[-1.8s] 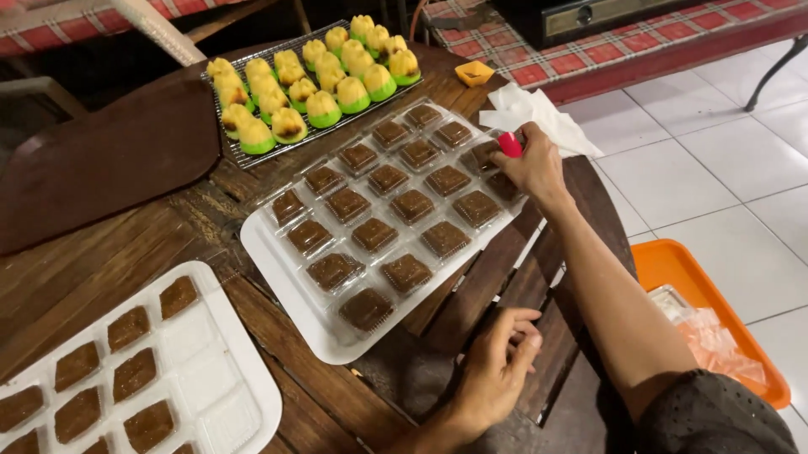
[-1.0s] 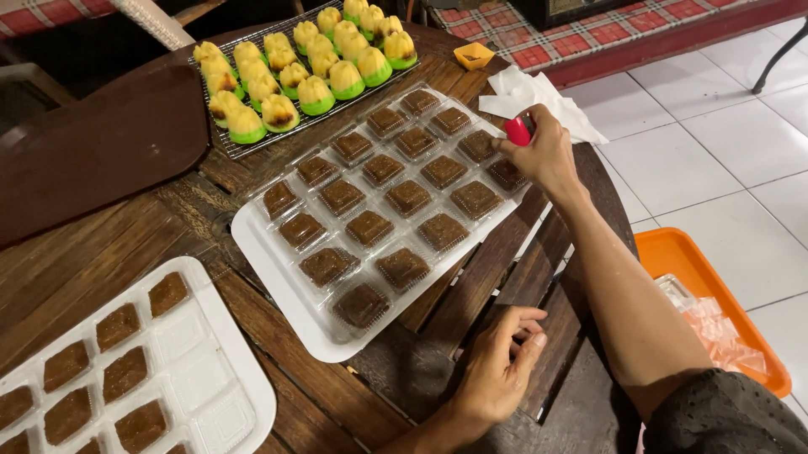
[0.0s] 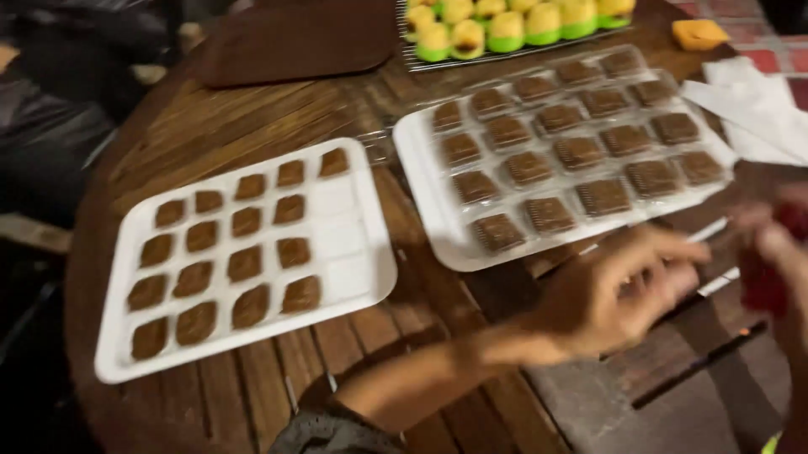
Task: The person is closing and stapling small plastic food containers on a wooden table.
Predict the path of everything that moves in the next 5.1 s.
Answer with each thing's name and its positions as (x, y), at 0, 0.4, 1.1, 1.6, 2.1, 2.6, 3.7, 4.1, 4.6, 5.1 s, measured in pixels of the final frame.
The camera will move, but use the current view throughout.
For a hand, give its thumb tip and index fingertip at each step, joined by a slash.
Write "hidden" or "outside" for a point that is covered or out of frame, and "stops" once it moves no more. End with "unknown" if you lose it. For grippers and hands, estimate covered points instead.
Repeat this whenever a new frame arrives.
red stapler: (765, 259) (734, 370) (737, 372) (747, 376) (659, 379) (715, 389) (672, 385) (662, 383) (657, 384) (650, 382)
clear plastic container with brown cake: (333, 161) (333, 161) (350, 157) (365, 142) (584, 315) (642, 335) (624, 287) (631, 296) (632, 299) (633, 303)
left hand: (685, 281)/(701, 256) (369, 131)/(367, 122) (354, 118)/(360, 122) (348, 101)/(353, 100) (584, 256)/(590, 240) (666, 351)/(644, 297) (618, 305)/(591, 254) (626, 317)/(598, 264) (625, 322)/(599, 269) (633, 323)/(599, 268)
right hand: (769, 231)/(774, 198) (756, 327)/(737, 303) (744, 341)/(728, 310) (756, 341)/(734, 312) (683, 325)/(622, 307) (679, 345)/(676, 316) (695, 356)/(633, 331) (659, 357)/(624, 330) (652, 353)/(623, 337) (639, 349)/(624, 350)

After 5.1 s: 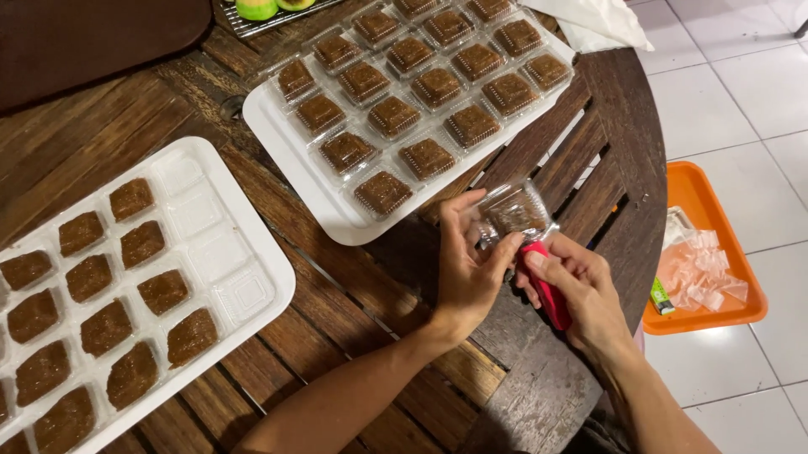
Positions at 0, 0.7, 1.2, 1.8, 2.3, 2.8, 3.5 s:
red stapler: (545, 282) (607, 222) (587, 71) (621, 75) stops
clear plastic container with brown cake: (515, 216) (553, 196) (544, 71) stops
left hand: (519, 235)/(479, 193) (533, 252)/(505, 199) (540, 273)/(553, 255) (478, 198)/(442, 148) (513, 168)/(482, 119) (565, 122)/(539, 69) (511, 190)/(475, 131)
right hand: (530, 257)/(519, 261) (576, 201)/(591, 181) (552, 63)/(576, 67) (619, 25)/(636, 46) (617, 27)/(610, 47) (611, 21)/(602, 46) (612, 24)/(602, 46)

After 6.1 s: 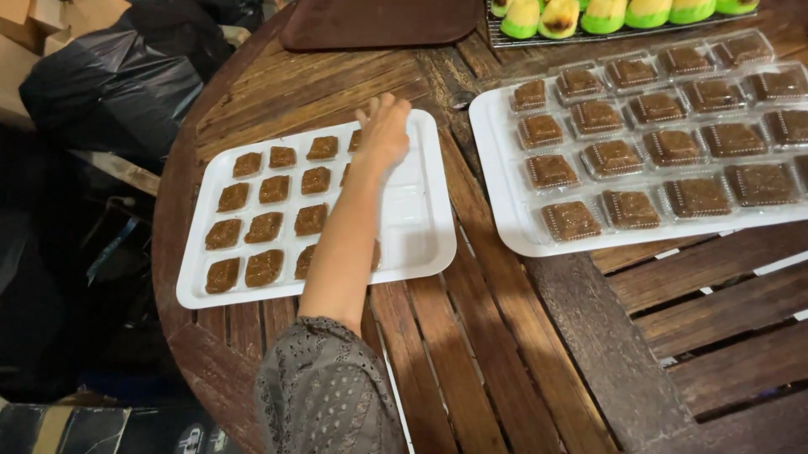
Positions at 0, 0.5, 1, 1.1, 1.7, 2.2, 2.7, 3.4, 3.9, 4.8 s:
red stapler: hidden hidden hidden outside (787, 267) (743, 284) (711, 274) (714, 276) (749, 273) (755, 276)
clear plastic container with brown cake: (357, 140) (386, 127) (488, 141) (550, 169) (704, 238) (701, 194) (690, 197) (686, 197) (683, 186) (531, 93)
left hand: (395, 135)/(407, 120) (378, 88)/(383, 93) (486, 102)/(482, 87) (541, 127)/(540, 111) (721, 250)/(700, 191) (696, 215)/(687, 158) (690, 216)/(678, 166) (686, 218)/(670, 172) (675, 194)/(660, 154) (524, 75)/(512, 78)

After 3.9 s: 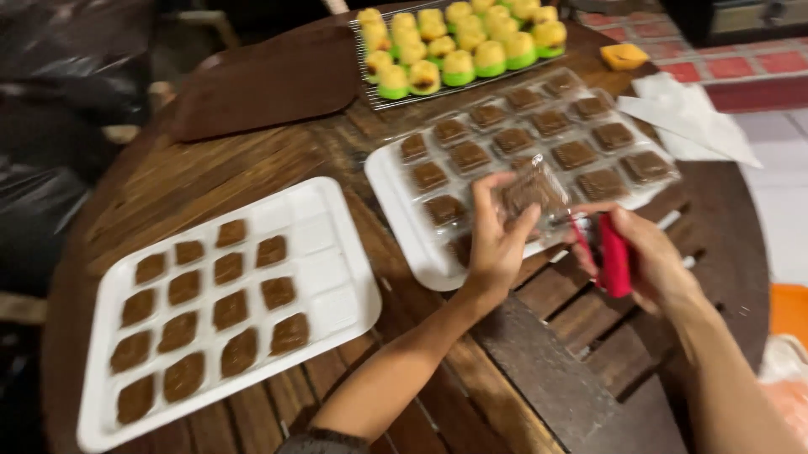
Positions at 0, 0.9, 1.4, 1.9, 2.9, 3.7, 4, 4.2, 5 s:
clear plastic container with brown cake: (534, 198) (412, 141) (412, 133) stops
clear plastic container with brown cake: (271, 250) (271, 250) (271, 250) (271, 250) (266, 250) (295, 230) (426, 218) (528, 227) (551, 196)
left hand: (531, 206)/(512, 177) (401, 128)/(393, 132) (325, 149)/(324, 162) (273, 220)/(278, 208) (271, 226)/(288, 234) (287, 205)/(305, 194) (422, 194)/(431, 162) (516, 203)/(520, 189) (557, 212)/(541, 166)
right hand: (615, 214)/(575, 211) (613, 219)/(579, 216) (615, 220)/(580, 212) (611, 215)/(578, 212) (612, 213)/(579, 211) (605, 219)/(577, 216) (612, 216)/(572, 212) (622, 210)/(566, 212) (620, 213)/(569, 231)

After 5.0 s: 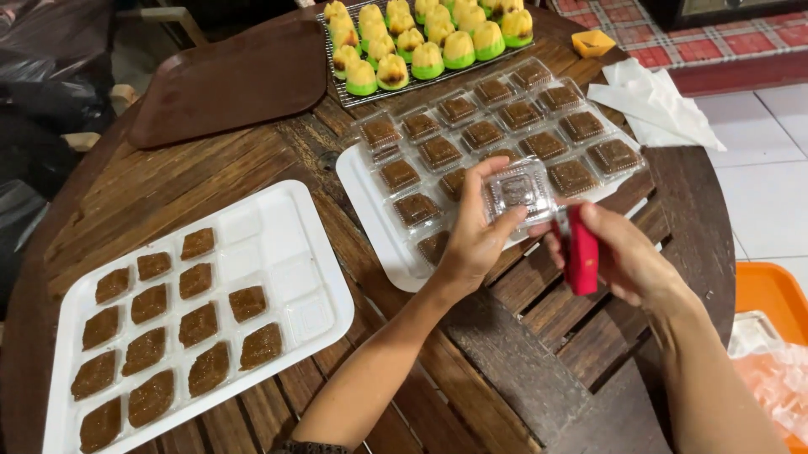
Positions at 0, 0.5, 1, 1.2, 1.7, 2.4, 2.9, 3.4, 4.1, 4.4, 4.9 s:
red stapler: (578, 248) (553, 254) (547, 254) (546, 255) (551, 258) (575, 247) (587, 247) stops
clear plastic container with brown cake: (518, 194) (511, 188) (511, 193) (512, 196) (516, 198) (411, 118) (433, 115) (424, 118) stops
left hand: (524, 210)/(507, 163) (514, 205)/(497, 152) (517, 208)/(498, 155) (520, 209)/(499, 158) (524, 211)/(502, 164) (419, 124)/(404, 97) (425, 122)/(429, 98) (404, 94)/(399, 77) (323, 176)/(343, 133) (330, 135)/(328, 117) (410, 144)/(393, 108)
right hand: (587, 209)/(539, 227) (558, 216)/(523, 222) (544, 223)/(517, 228) (544, 221)/(520, 227) (540, 215)/(529, 231) (582, 206)/(535, 214) (590, 209)/(549, 212) (589, 213)/(552, 211) (591, 209)/(549, 210) stops

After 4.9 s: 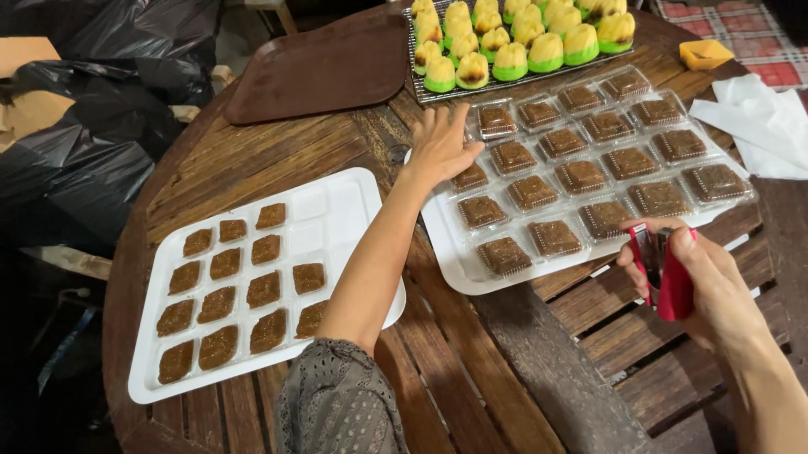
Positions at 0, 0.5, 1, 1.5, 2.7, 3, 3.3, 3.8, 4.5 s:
clear plastic container with brown cake: hidden hidden hidden (457, 134) (439, 140) (429, 138) (428, 146) (427, 160) (457, 127)
left hand: (479, 145)/(467, 107) (496, 140)/(484, 104) (493, 144)/(476, 101) (478, 149)/(462, 128) (421, 156)/(425, 138) (401, 122)/(423, 120) (456, 133)/(446, 119) (432, 185)/(422, 137) (460, 153)/(453, 112)
right hand: (676, 232)/(626, 229) (678, 232)/(630, 228) (678, 231)/(629, 228) (676, 231)/(629, 226) (665, 230)/(624, 227) (669, 231)/(628, 227) (669, 231)/(628, 227) (658, 231)/(620, 228) (667, 228)/(628, 227)

